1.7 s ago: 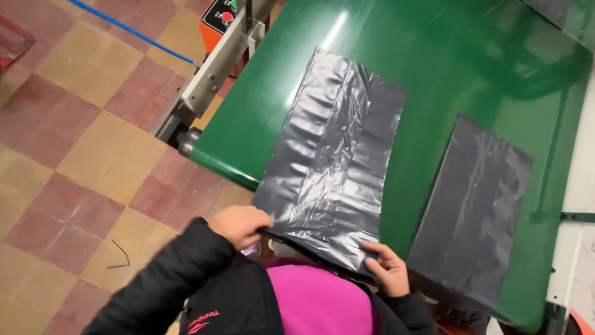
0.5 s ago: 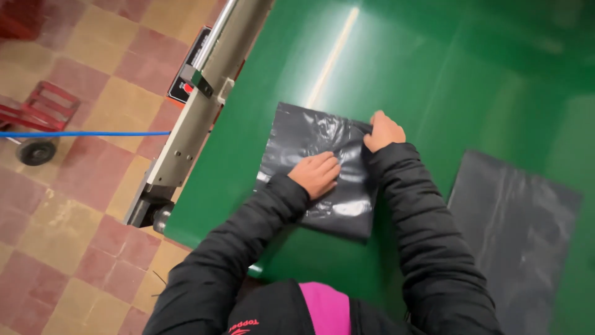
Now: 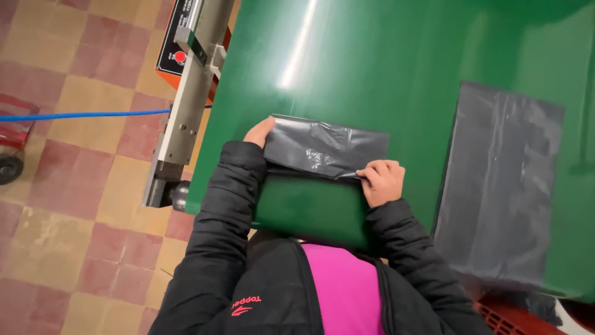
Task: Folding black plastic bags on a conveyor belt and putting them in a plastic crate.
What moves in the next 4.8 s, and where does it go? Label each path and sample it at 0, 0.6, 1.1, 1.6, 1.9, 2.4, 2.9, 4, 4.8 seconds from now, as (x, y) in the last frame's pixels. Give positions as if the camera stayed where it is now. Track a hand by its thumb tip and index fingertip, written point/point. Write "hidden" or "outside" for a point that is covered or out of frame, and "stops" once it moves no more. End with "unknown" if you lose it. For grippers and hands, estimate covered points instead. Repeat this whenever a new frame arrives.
black plastic bag: (325, 151) (329, 167) (343, 163) (345, 156) (362, 157) stops
black plastic bag: (500, 184) (500, 184) (500, 184) (500, 184) (478, 192) (507, 187) (474, 178) (496, 193) (485, 196)
left hand: (268, 117)/(276, 121) (291, 208)/(292, 203) (327, 151)/(316, 149) (383, 214)/(392, 191) (450, 268)/(471, 269) (517, 214)/(513, 214) (459, 128)/(448, 127) (469, 170)/(455, 156) (495, 175)/(473, 183)
right hand: (363, 175)/(361, 173) (313, 212)/(305, 195) (360, 183)/(355, 177) (391, 265)/(375, 263) (461, 279)/(448, 263) (572, 256)/(586, 249) (557, 154)/(577, 140) (549, 233)/(550, 225) (500, 221)/(497, 214)

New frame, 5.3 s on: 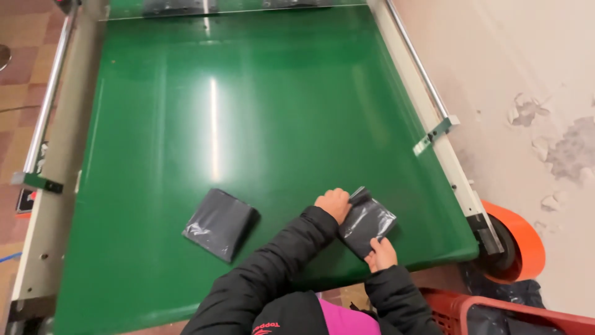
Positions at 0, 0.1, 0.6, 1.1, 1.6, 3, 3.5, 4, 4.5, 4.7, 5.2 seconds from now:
black plastic bag: (220, 224) (220, 224) (240, 216) (235, 226) (301, 263) outside outside hidden hidden hidden hidden
black plastic bag: (366, 223) (366, 227) (222, 213) (222, 225) (325, 278) outside outside hidden hidden hidden hidden
black plastic bag: hidden hidden hidden hidden hidden hidden (233, 291) (111, 261) (73, 279) (68, 269) (155, 214)
left hand: (351, 206)/(343, 201) (348, 213)/(341, 207) (199, 201)/(189, 198) (212, 214)/(191, 204) (304, 269)/(318, 259) outside outside outside/(185, 313) outside/(119, 331) outside (109, 183)/(114, 189)
right hand: (372, 238)/(373, 234) (372, 235)/(379, 230) (241, 223)/(253, 203) (229, 233)/(249, 219) (331, 291)/(358, 253) outside outside outside/(217, 320) (183, 333)/(160, 327) (184, 328)/(173, 318) (214, 176)/(216, 175)

